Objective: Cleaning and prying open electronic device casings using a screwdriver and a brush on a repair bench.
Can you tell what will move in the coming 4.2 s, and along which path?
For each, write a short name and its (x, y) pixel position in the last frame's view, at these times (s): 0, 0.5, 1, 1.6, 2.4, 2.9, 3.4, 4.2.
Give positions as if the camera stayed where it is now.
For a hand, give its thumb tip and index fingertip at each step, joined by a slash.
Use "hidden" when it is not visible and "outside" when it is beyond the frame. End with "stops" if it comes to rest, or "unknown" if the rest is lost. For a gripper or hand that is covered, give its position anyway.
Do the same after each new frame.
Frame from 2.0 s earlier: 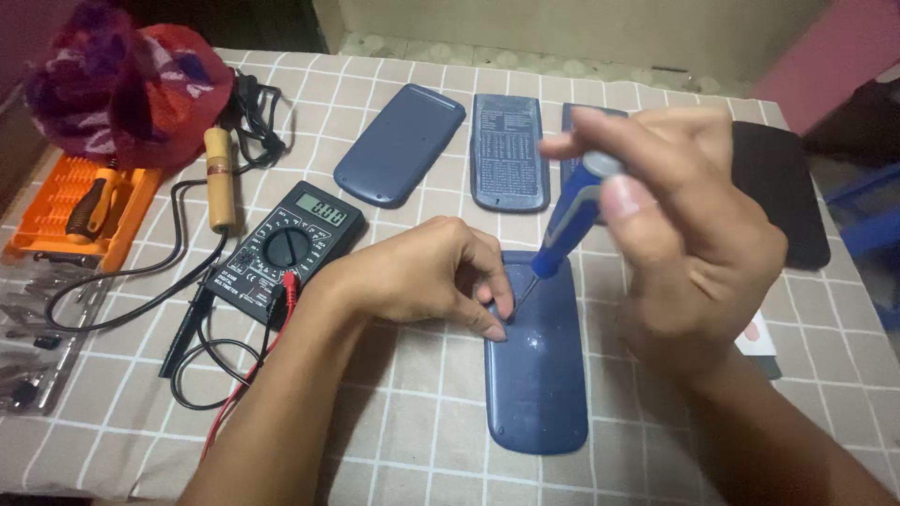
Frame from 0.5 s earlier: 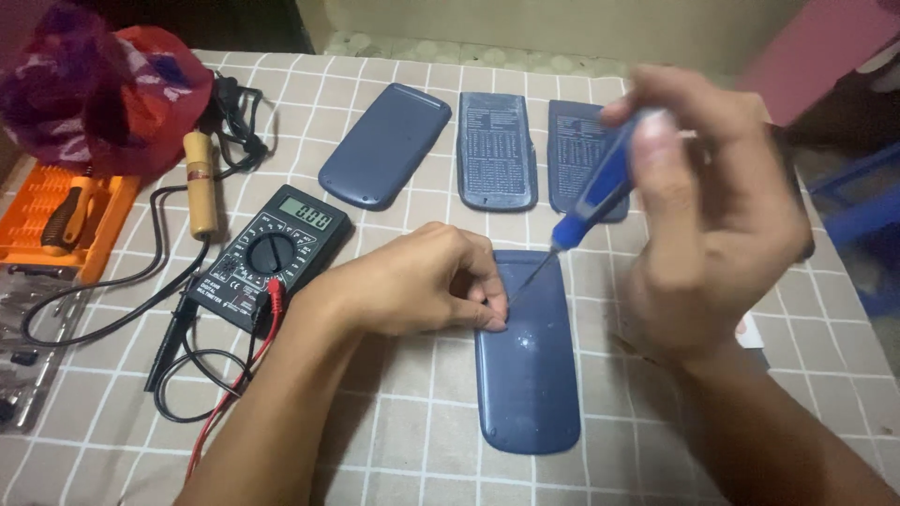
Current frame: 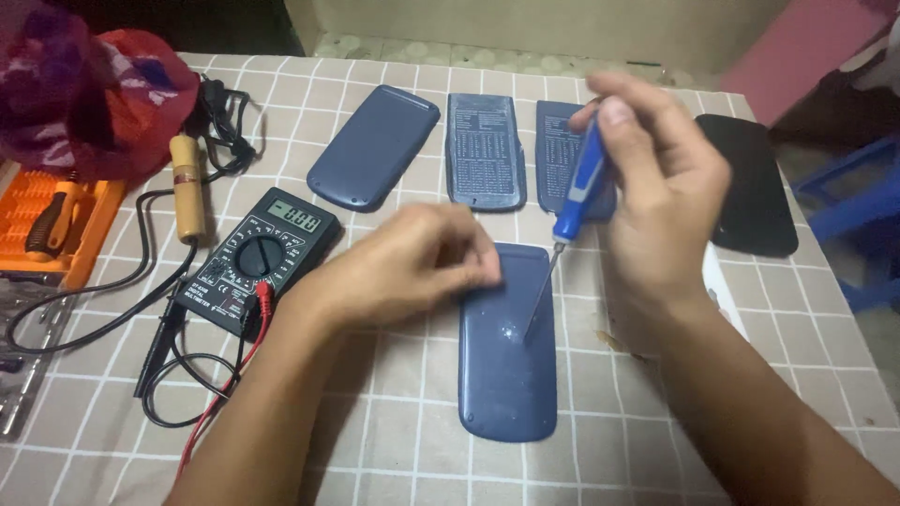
blue-handled screwdriver: (570, 218) (555, 224) (572, 204) (612, 169) (604, 174) (580, 183) (578, 181) (549, 190)
blue calculator with plain back casing: (508, 342) (508, 342) (508, 342) (506, 341) (536, 352) stops
left hand: (495, 276)/(493, 279) (466, 196)/(460, 194) (450, 175)/(451, 176) (543, 287)/(536, 244) (546, 328)/(523, 238) (544, 314)/(509, 258) (543, 312)/(510, 257) (541, 312)/(503, 264)
right hand: (611, 105)/(591, 85) (583, 116)/(566, 99) (613, 94)/(591, 79) (658, 66)/(656, 44) (673, 71)/(667, 48) (637, 87)/(631, 68) (631, 88)/(629, 70) (563, 115)/(574, 87)

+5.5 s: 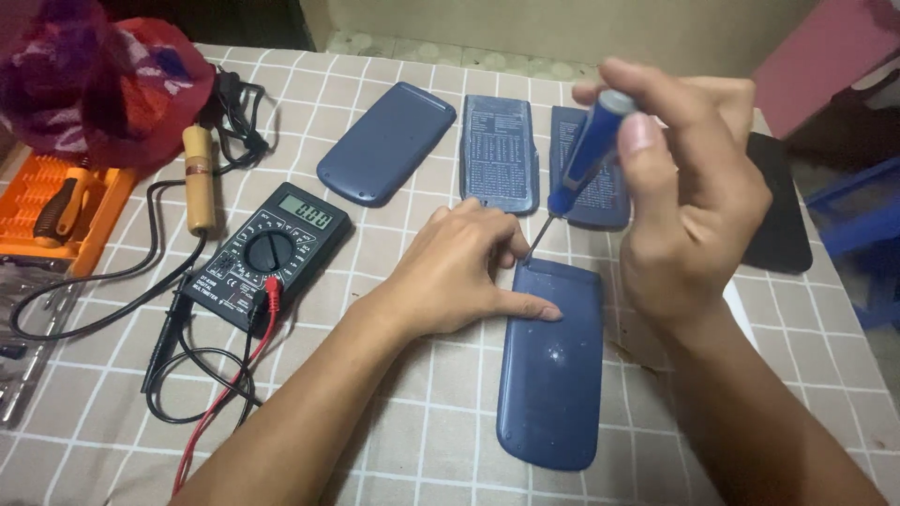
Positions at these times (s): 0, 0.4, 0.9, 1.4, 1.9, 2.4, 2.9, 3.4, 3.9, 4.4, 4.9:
blue-handled screwdriver: (568, 190) (564, 193) (572, 192) (570, 192) (575, 192) (582, 191) (584, 191) (588, 197) (580, 200) (588, 197) (591, 187)
left hand: (556, 322)/(514, 272) (556, 322)/(515, 270) (556, 324)/(516, 272) (554, 325)/(530, 254) (556, 325)/(534, 256) (559, 323)/(532, 256) (560, 324)/(532, 260) (557, 324)/(535, 259) (558, 323)/(533, 261) (562, 322)/(521, 273) (562, 321)/(531, 259)
right hand: (639, 121)/(606, 73) (609, 113)/(598, 86) (652, 114)/(617, 64) (577, 117)/(626, 65) (627, 111)/(634, 62) (649, 125)/(619, 82) (652, 122)/(629, 78) (635, 118)/(624, 98) (592, 123)/(625, 84) (661, 123)/(637, 75) (669, 109)/(651, 67)

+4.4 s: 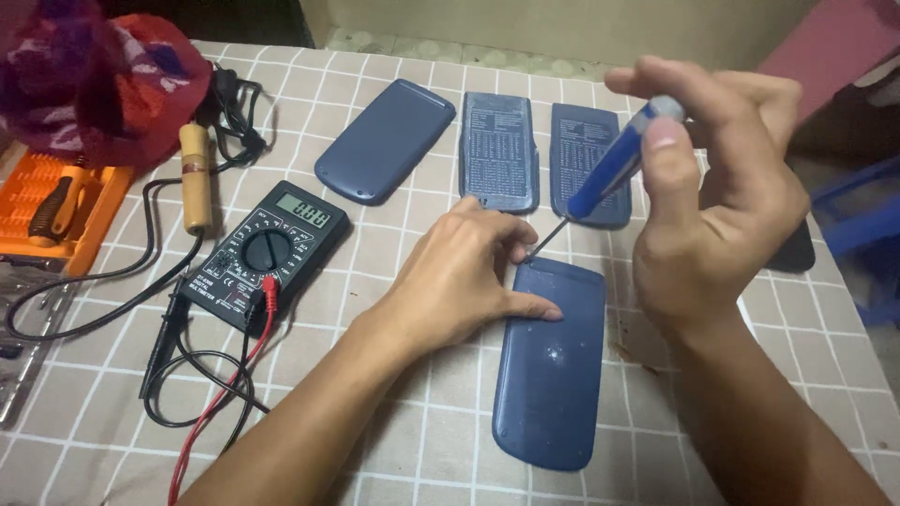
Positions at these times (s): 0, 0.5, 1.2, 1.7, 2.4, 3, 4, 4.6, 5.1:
blue-handled screwdriver: (589, 195) (592, 185) (590, 176) (602, 184) (588, 184) (593, 179) (597, 178) (589, 179) (587, 189)
left hand: (562, 322)/(521, 272) (562, 321)/(530, 257) (561, 320)/(532, 260) (561, 320)/(539, 247) (558, 321)/(538, 247) (557, 320)/(538, 248) (559, 319)/(525, 267) stops
right hand: (663, 119)/(640, 69) (671, 104)/(654, 62) (642, 84)/(665, 43) (653, 100)/(658, 59) (627, 95)/(643, 59) (645, 86)/(671, 37) (624, 90)/(651, 59) (622, 94)/(653, 50) (638, 114)/(631, 61)

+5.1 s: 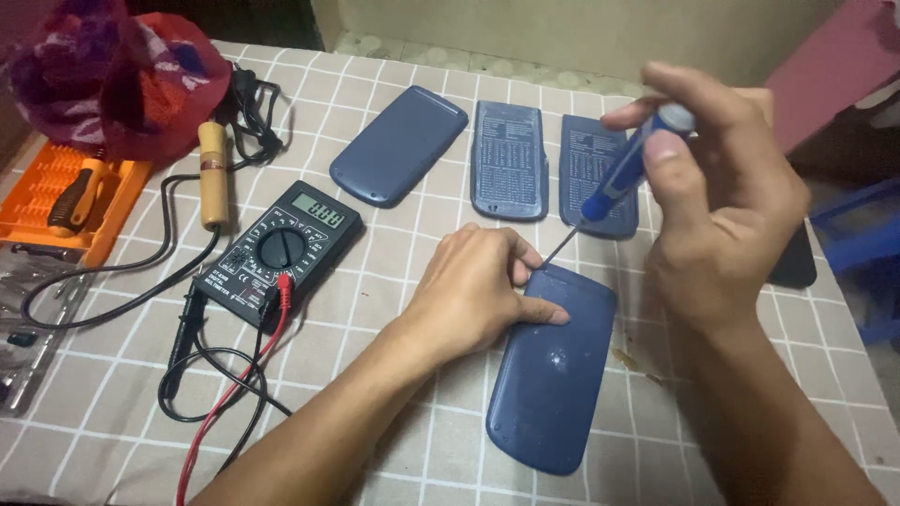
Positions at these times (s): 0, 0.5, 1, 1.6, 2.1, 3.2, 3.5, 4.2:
blue-handled screwdriver: (605, 198) (601, 196) (597, 201) (606, 194) (589, 205) (633, 217) (589, 243) (571, 261)
left hand: (566, 325)/(533, 273) (567, 324)/(532, 273) (569, 324)/(532, 274) (568, 323)/(532, 273) (569, 324)/(531, 275) (537, 274)/(541, 275) (543, 280)/(552, 272) (549, 274)/(536, 279)
right hand: (658, 128)/(652, 78) (647, 128)/(645, 77) (603, 132)/(637, 89) (671, 119)/(662, 69) (641, 138)/(628, 82) (661, 116)/(642, 97) (589, 165)/(576, 146) (573, 177)/(554, 155)

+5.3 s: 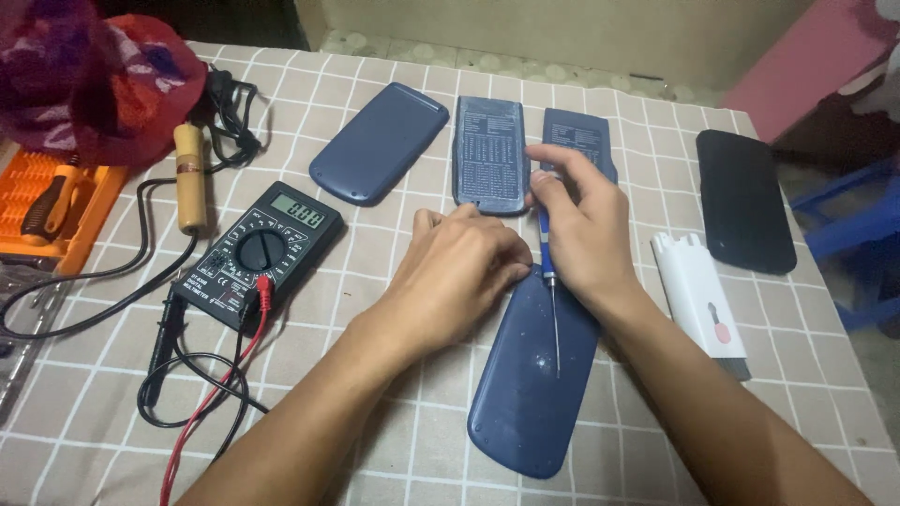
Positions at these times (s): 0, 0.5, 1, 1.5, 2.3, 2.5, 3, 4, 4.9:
left hand: (519, 271)/(517, 271) (529, 266)/(514, 272) (513, 260)/(508, 255) (515, 260)/(503, 254) (522, 265)/(509, 266) (524, 267)/(512, 269) (515, 260)/(511, 261) (512, 261)/(497, 255) (523, 273)/(521, 270)
right hand: (543, 173)/(524, 149) (540, 175)/(523, 149) (537, 178)/(521, 152) (525, 185)/(509, 150) (523, 188)/(506, 148) (524, 185)/(506, 149) (521, 187)/(506, 148) (520, 190)/(501, 154) (531, 178)/(513, 146)

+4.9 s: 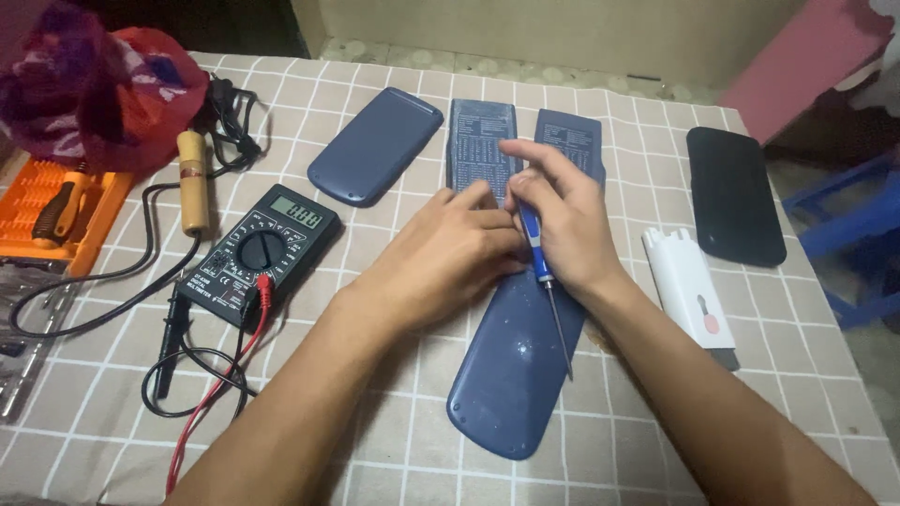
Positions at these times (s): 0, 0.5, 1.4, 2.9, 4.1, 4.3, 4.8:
blue-handled screwdriver: (540, 264) (542, 264) (553, 247) (560, 184) (554, 186) (547, 187) (539, 194)
blue calculator with plain back casing: (516, 360) (524, 364) (529, 359) (528, 350) stops
left hand: (513, 271)/(512, 268) (513, 272)/(502, 264) (496, 262)/(480, 255) (502, 279)/(499, 253) (507, 286)/(506, 256) stops
right hand: (520, 178)/(503, 147) (521, 179)/(504, 145) (537, 161)/(523, 121) (609, 104)/(623, 60) (597, 102)/(631, 52) (584, 104)/(614, 62) (533, 146)/(573, 86)

